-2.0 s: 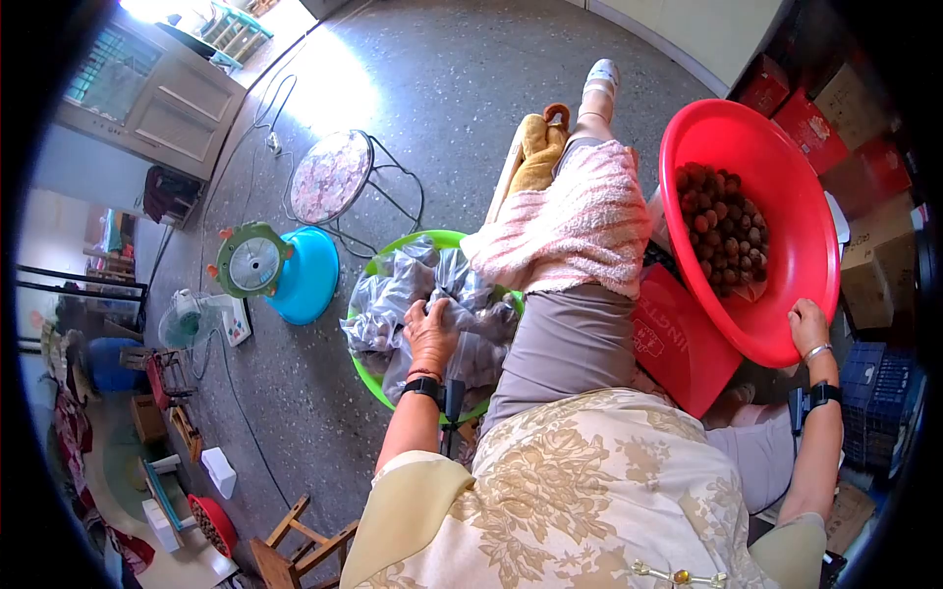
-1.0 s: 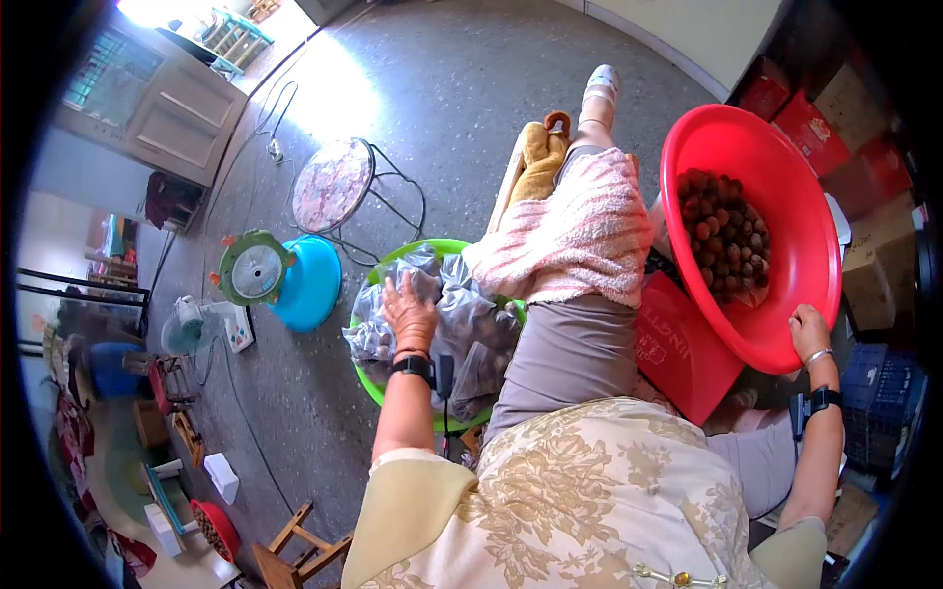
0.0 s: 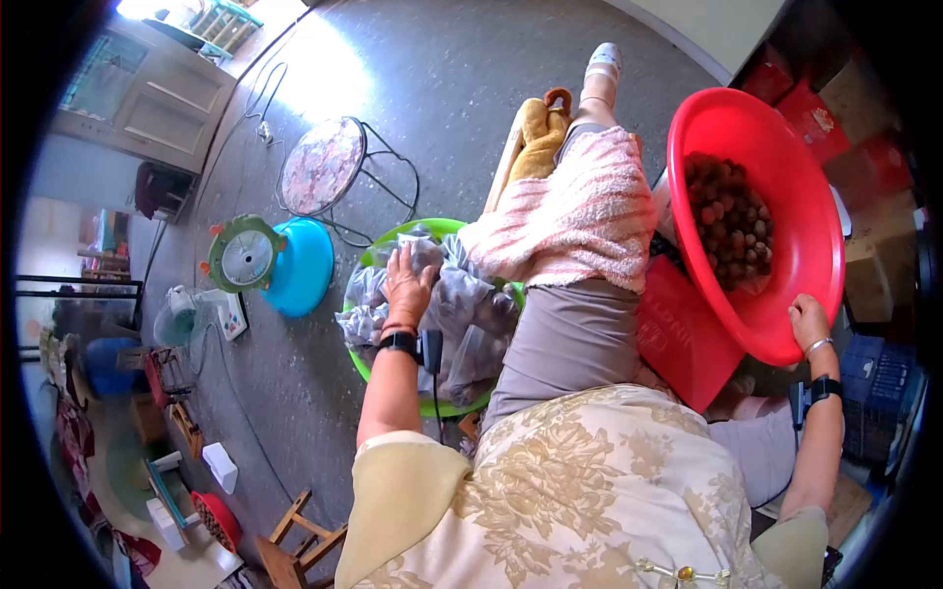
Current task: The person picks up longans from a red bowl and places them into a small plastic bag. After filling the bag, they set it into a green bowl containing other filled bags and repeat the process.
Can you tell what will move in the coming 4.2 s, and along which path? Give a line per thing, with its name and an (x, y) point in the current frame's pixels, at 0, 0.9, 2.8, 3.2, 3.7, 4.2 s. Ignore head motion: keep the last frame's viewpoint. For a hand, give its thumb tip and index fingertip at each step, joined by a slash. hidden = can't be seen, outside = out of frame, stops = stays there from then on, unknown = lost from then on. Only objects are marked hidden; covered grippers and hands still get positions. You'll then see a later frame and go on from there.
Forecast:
small clear plastic bag: hidden hidden hidden hidden (831, 455) (857, 335)
left hand: (431, 267)/(408, 243) (469, 338)/(467, 346) (706, 267)/(714, 240) (649, 251)/(653, 217) (653, 246)/(659, 215) (818, 291)/(818, 283)
right hand: (794, 305)/(797, 305) (794, 305)/(798, 304) (800, 453)/(804, 452) (798, 468)/(798, 466) (841, 460)/(840, 464) (864, 314)/(863, 321)

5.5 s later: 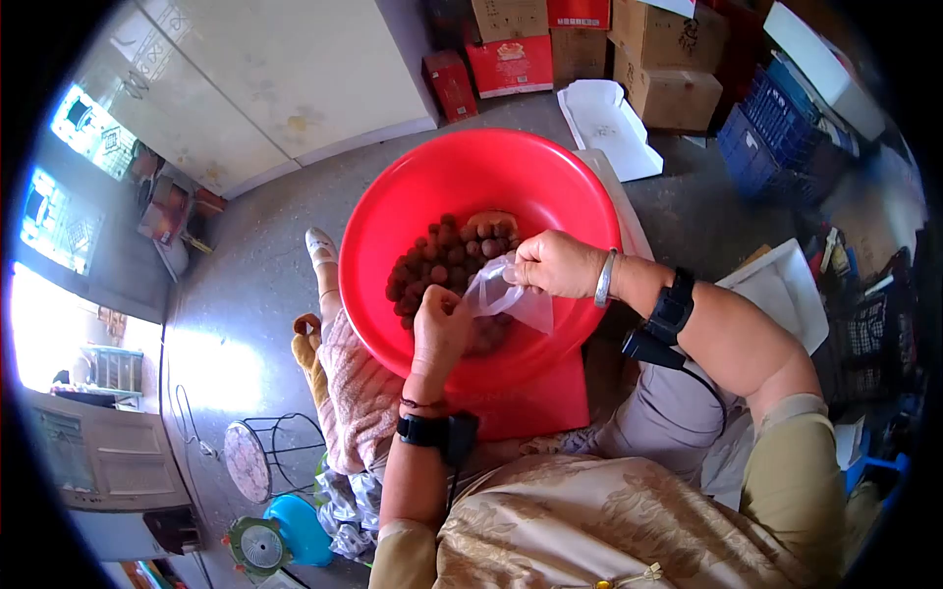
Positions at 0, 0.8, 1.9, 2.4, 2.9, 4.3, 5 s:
small clear plastic bag: (508, 294) (517, 285) (530, 282) (538, 293) stops
left hand: (462, 299)/(454, 301) (450, 293)/(448, 281) (500, 271)/(502, 255) (466, 312)/(467, 296) (457, 315)/(457, 307) (465, 340)/(445, 323) (476, 293)/(477, 286)
right hand: (509, 272)/(523, 279) (521, 283)/(537, 281) (545, 259)/(555, 260) (562, 275)/(563, 271) (562, 275)/(561, 272) (547, 271)/(559, 276) (557, 277)/(560, 277)

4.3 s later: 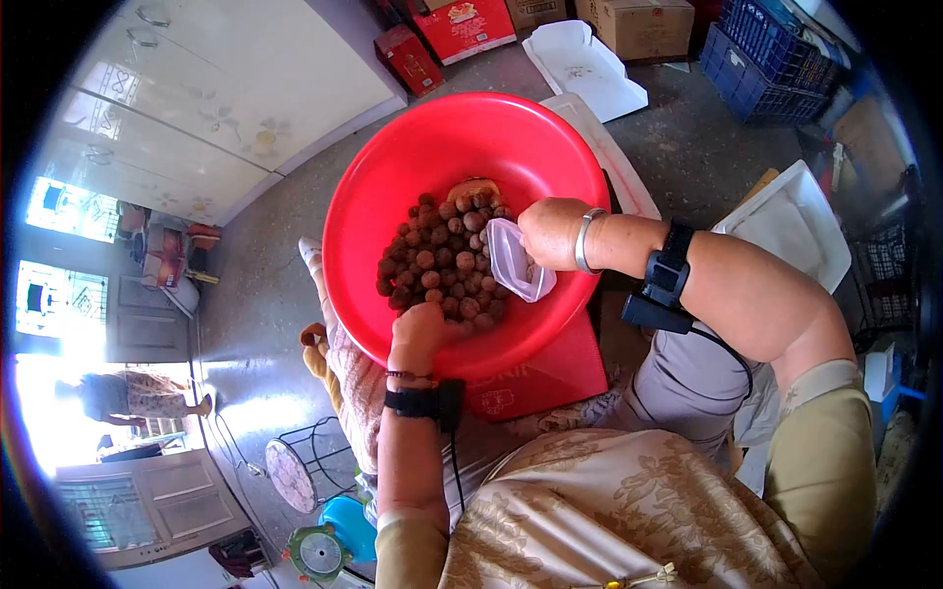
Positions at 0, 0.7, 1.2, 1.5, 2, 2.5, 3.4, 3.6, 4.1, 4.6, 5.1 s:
brown longan: hidden hidden hidden hidden hidden hidden hidden (460, 258) (510, 257) hidden hidden
left hand: (461, 325)/(439, 310) (453, 279)/(455, 270) (509, 262)/(492, 255) (501, 243)/(498, 237) (493, 246)/(488, 236) (466, 284)/(462, 277) (464, 303)/(469, 277) (463, 273)/(453, 257) (509, 268)/(501, 238) (479, 256)/(476, 226) (473, 316)/(475, 304)
right hand: (527, 240)/(543, 241) (539, 245)/(544, 243) (539, 245)/(546, 242) (540, 227)/(553, 227) (544, 237)/(554, 234) stops

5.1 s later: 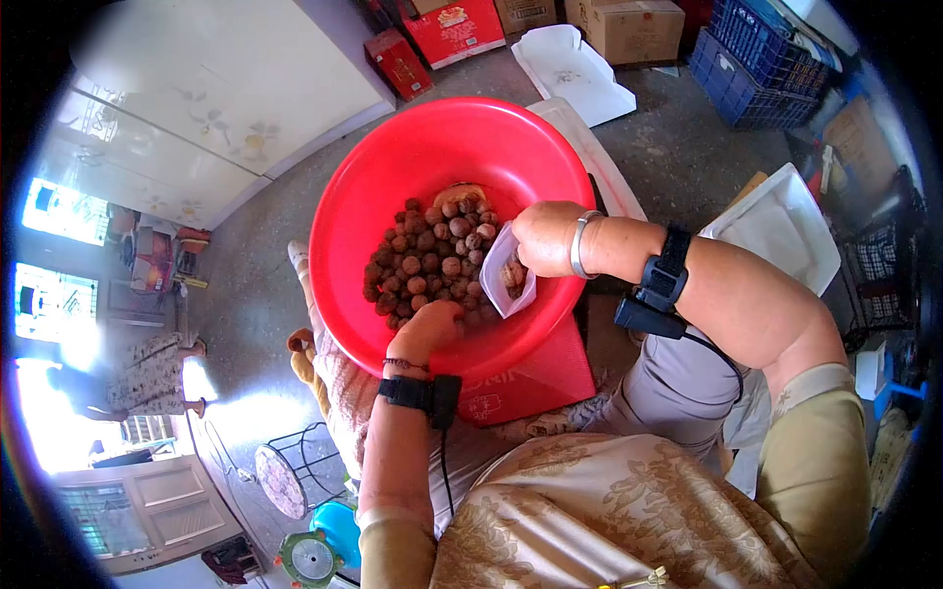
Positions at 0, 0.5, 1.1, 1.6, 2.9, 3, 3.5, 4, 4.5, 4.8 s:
brown longan: hidden hidden hidden hidden hidden hidden hidden (457, 269) (462, 260) (494, 271)
left hand: (460, 322)/(461, 310) (458, 291)/(452, 283) (472, 260)/(462, 229) (472, 312)/(475, 294) (466, 268)/(457, 250) (466, 278)/(460, 266) (490, 323)/(489, 318) (464, 273)/(458, 257) (460, 265)/(455, 247) (494, 279)/(491, 248)

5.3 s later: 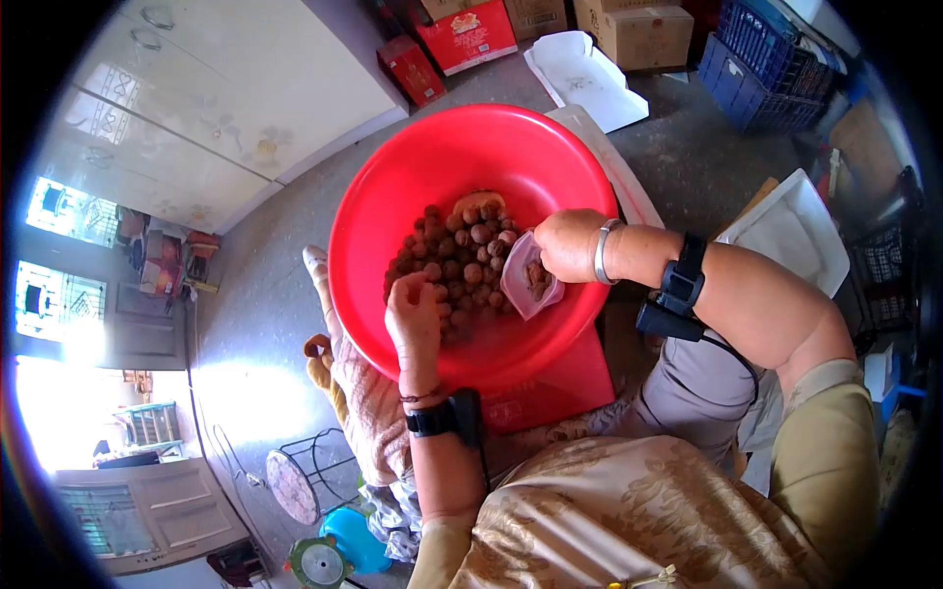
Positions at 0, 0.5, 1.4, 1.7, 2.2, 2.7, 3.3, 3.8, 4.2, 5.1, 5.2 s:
brown longan: hidden hidden (448, 290) (472, 280) hidden hidden hidden hidden hidden hidden hidden
brown longan: hidden hidden hidden hidden hidden hidden (468, 278) (507, 290) hidden hidden hidden
left hand: (429, 280)/(423, 269) (468, 328)/(465, 313) (450, 291)/(439, 278) (472, 286)/(464, 272) (477, 300)/(470, 291) (498, 334)/(496, 334) (468, 279)/(470, 283) (488, 292)/(497, 274) (483, 291)/(480, 280) (488, 286)/(489, 286) (477, 278)/(487, 277)

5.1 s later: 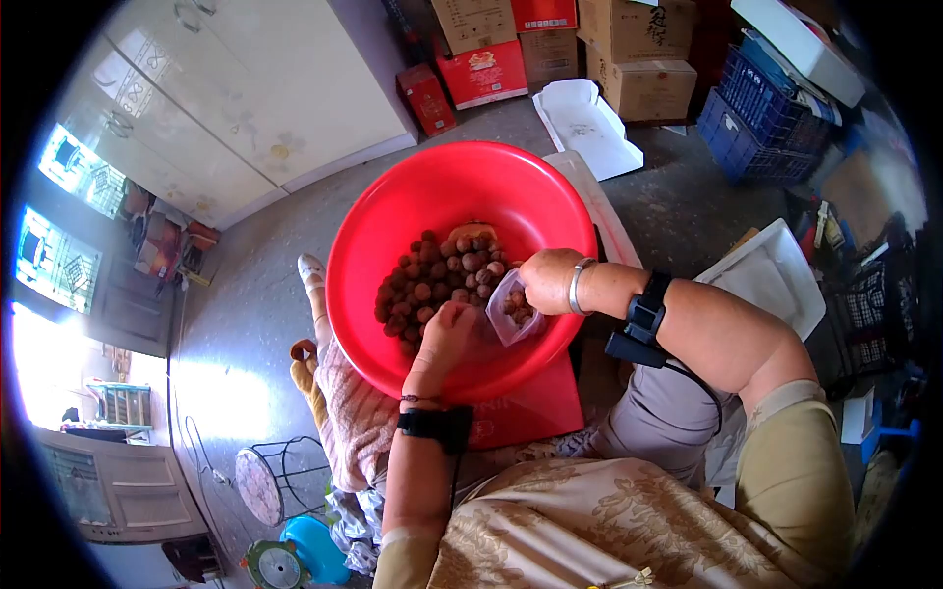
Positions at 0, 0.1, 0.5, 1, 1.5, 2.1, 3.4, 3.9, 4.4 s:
left hand: (473, 307)/(474, 308) (465, 299)/(473, 299) (465, 299)/(471, 284) (485, 334)/(489, 310) (485, 361)/(490, 349) (485, 350)/(474, 339) (466, 306)/(462, 285) (477, 307)/(480, 283) (501, 347)/(511, 328)

